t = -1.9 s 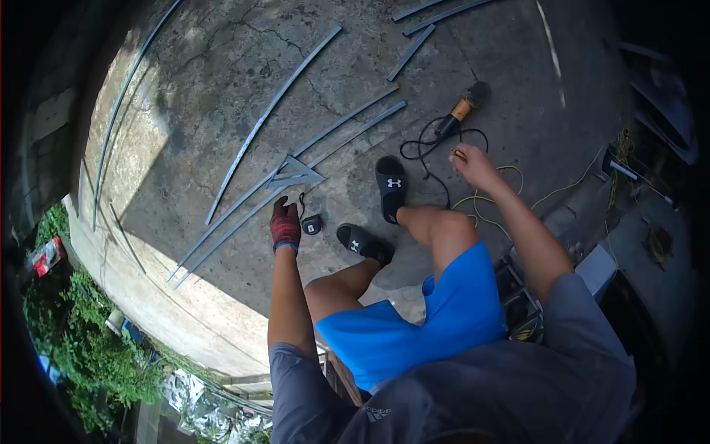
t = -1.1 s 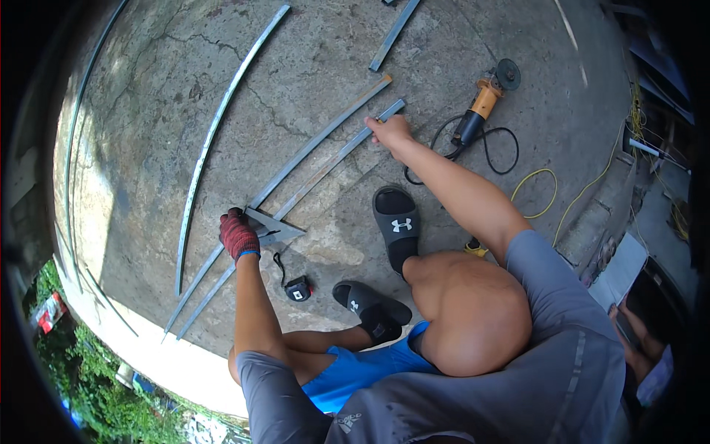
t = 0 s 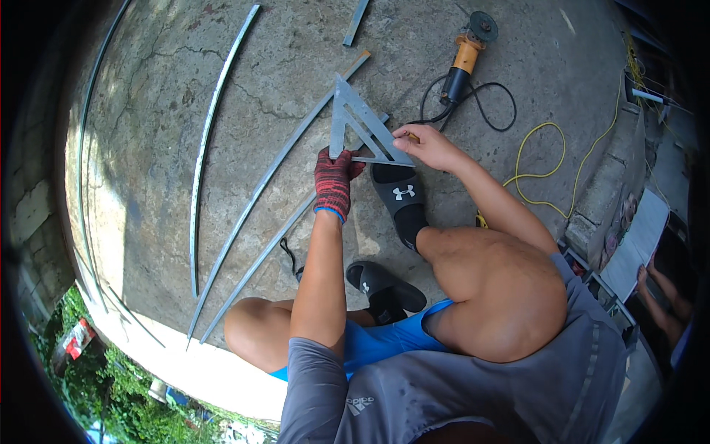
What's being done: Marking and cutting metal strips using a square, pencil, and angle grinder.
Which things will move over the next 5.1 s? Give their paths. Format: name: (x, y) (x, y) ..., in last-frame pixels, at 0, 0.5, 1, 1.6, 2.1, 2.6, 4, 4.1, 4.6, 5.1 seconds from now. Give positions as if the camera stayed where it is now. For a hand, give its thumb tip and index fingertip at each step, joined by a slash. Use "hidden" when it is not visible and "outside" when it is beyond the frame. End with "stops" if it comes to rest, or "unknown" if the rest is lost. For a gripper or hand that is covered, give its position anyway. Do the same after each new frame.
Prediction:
triangular metal speed square: (362, 131) (361, 135) (339, 139) (335, 136) (337, 141) (332, 149) (327, 153) (331, 151) (329, 153) (325, 154)
short yellow pencil: (412, 138) (403, 124) (403, 118) (392, 117) (398, 123) (394, 135) (390, 138) (396, 139) (393, 141) (399, 127)
left hand: (345, 151)/(340, 147) (352, 156)/(324, 140) (332, 150)/(319, 147) (357, 158)/(352, 143) (360, 160)/(360, 155) (356, 168)/(357, 161) (346, 165)/(343, 164) (352, 165)/(349, 164) (350, 167)/(349, 164) (346, 165)/(343, 163)
right hand: (397, 136)/(394, 137) (398, 135)/(395, 124) (400, 133)/(395, 108) (390, 128)/(385, 114) (394, 129)/(394, 122) (390, 140)/(387, 133) (390, 140)/(378, 135) (396, 140)/(384, 134) (394, 143)/(382, 135) (397, 130)/(387, 124)

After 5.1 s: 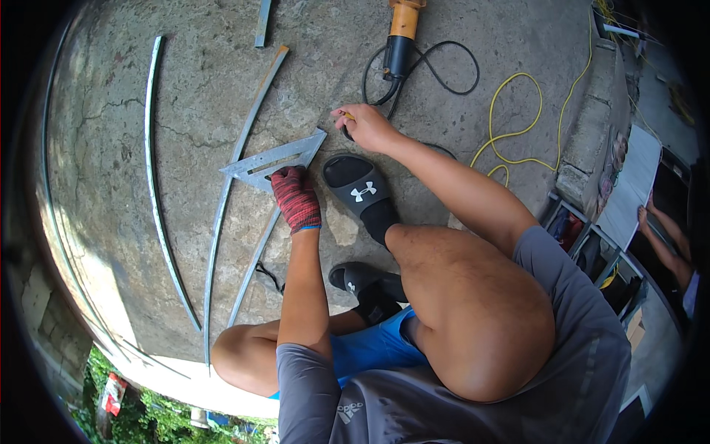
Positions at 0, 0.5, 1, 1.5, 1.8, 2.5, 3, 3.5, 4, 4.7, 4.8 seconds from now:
short yellow pencil: (347, 115) (339, 134) (338, 134) (337, 132) (341, 130) (342, 105) (329, 120) (336, 118) (335, 118) stops
left hand: (302, 169)/(298, 167) (298, 166)/(292, 162) (300, 168)/(294, 167) (301, 170)/(295, 169) (306, 170)/(303, 169) (304, 174)/(304, 151) stops
right hand: (346, 120)/(334, 115) (345, 136)/(329, 130) (343, 135)/(328, 127) (340, 133)/(328, 133) (345, 132)/(331, 131) (336, 101)/(337, 106) (325, 127)/(326, 122) (333, 123)/(334, 118) (333, 124)/(333, 119) stops

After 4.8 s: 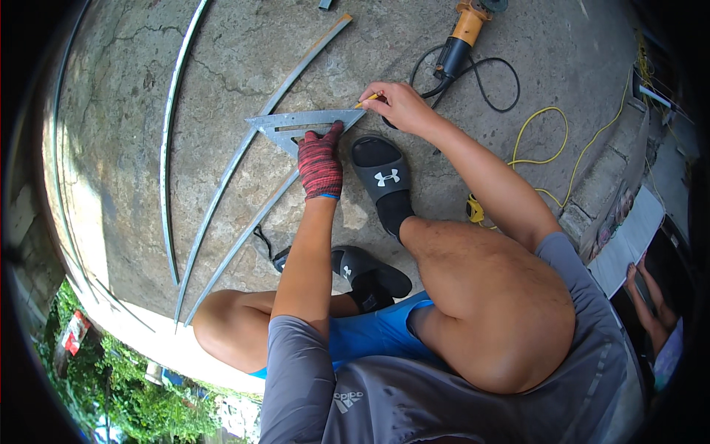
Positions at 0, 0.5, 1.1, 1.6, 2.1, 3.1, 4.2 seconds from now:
triangular metal speed square: (303, 128) (302, 128) (302, 126) (305, 129) (383, 45) (398, 28) (315, 86)
short yellow pencil: (368, 100) (368, 99) (396, 79) (373, 95) (442, 66) (451, 58) (392, 94)
long galvanized metal strip: (275, 199) (275, 199) (275, 199) (275, 199) (272, 201) (260, 197) (259, 198)
left hand: (327, 148)/(336, 125) (327, 148)/(336, 125) (333, 143)/(335, 132) (334, 151)/(333, 143) (328, 146)/(313, 126) (318, 143)/(304, 126) (296, 135)/(284, 119)
right hand: (365, 103)/(365, 99) (366, 103)/(365, 99) (388, 84)/(391, 88) (369, 99)/(368, 99) (419, 71)/(416, 69) (432, 57)/(425, 53) (374, 100)/(371, 98)

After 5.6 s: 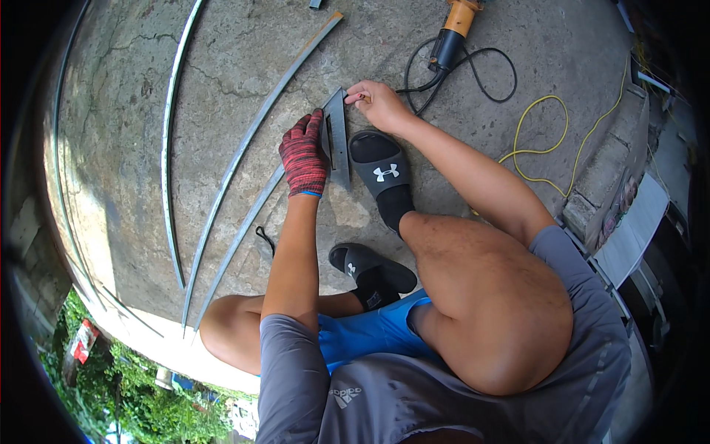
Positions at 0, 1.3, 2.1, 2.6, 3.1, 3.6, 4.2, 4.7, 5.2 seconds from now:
short yellow pencil: (362, 97) (356, 99) (341, 88) (339, 88) (362, 84) (357, 91) (358, 99) (359, 95) (356, 101)

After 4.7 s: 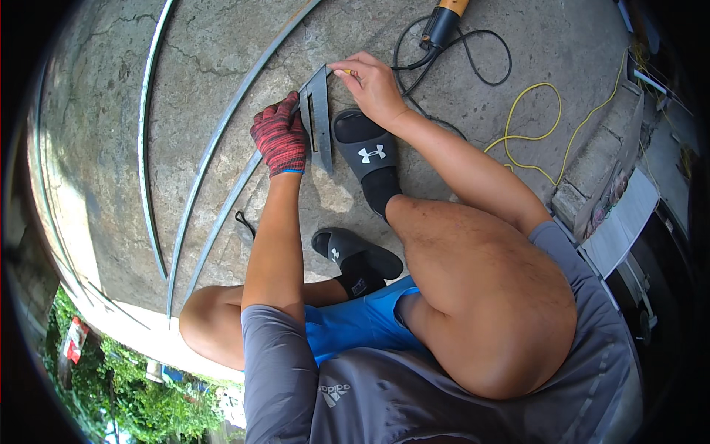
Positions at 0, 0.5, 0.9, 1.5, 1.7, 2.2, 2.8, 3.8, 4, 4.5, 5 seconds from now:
triangular metal speed square: (314, 118) (311, 119) (313, 119) (312, 117) (320, 125) (382, 10) (303, 81) (275, 80) (274, 67) (276, 64) (278, 62)
short yellow pencil: (344, 72) (341, 79) (342, 74) (357, 65) (377, 60) (425, 51) (348, 110) (360, 81) (363, 75) (344, 48) (334, 52)
long galvanized metal strip: (246, 175) (246, 175) (246, 175) (246, 175) (246, 175) (237, 189) (233, 183) (246, 162) stops
left hand: (295, 113)/(294, 96) (294, 113)/(293, 96) (296, 112)/(293, 96) (282, 117)/(292, 98) (306, 112)/(323, 97) (292, 125)/(280, 109) (289, 112)/(281, 98) (298, 117)/(291, 98) (300, 104)/(294, 92) (306, 98)/(299, 88) (305, 98)/(301, 84)
right hand: (339, 75)/(333, 68) (339, 83)/(334, 75) (338, 75)/(332, 67) (358, 55)/(355, 60) (338, 100)/(337, 89) (402, 41)/(403, 33) (322, 108)/(328, 101) (353, 65)/(340, 67) (360, 43)/(347, 49) (341, 48)/(336, 47) (328, 55)/(322, 53)

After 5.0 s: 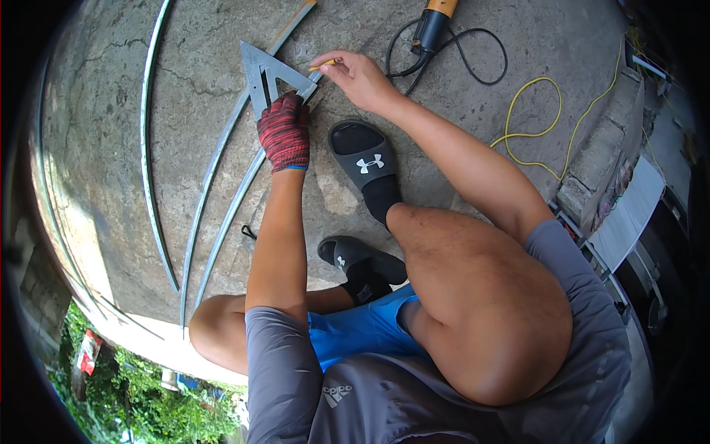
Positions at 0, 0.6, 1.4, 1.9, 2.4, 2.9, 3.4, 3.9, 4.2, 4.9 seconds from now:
triangular metal speed square: (272, 78) (272, 77) (270, 81) (270, 82) (274, 141) (324, 199) (307, 205) stops
short yellow pencil: (326, 64) (325, 67) (327, 80) (325, 78) (360, 82) (362, 98) (396, 112) (294, 138) (292, 216) (277, 198)
long galvanized metal strip: (250, 174) (250, 174) (250, 174) (250, 174) (250, 174) (250, 174) (241, 189) (235, 202) stops
orange and black angle grinder: (438, 10) (438, 10) (438, 10) (438, 10) (438, 10) (438, 10) (438, 10) (438, 10) (438, 10) outside
left hand: (302, 110)/(297, 97) (301, 110)/(296, 97) (304, 108)/(300, 95) (306, 107)/(300, 94) (314, 162)/(308, 154) (315, 162)/(302, 156) (284, 138)/(270, 127) (283, 137)/(275, 130) (287, 195)/(280, 194) (334, 125)/(313, 112)
right hand: (320, 68)/(314, 66) (322, 70)/(316, 69) (330, 81)/(320, 76) (328, 80)/(319, 74) (359, 76)/(359, 77) (362, 94)/(353, 82) (392, 110)/(393, 100) (309, 141)/(307, 129) (313, 135)/(317, 125) (433, 1)/(437, 8)

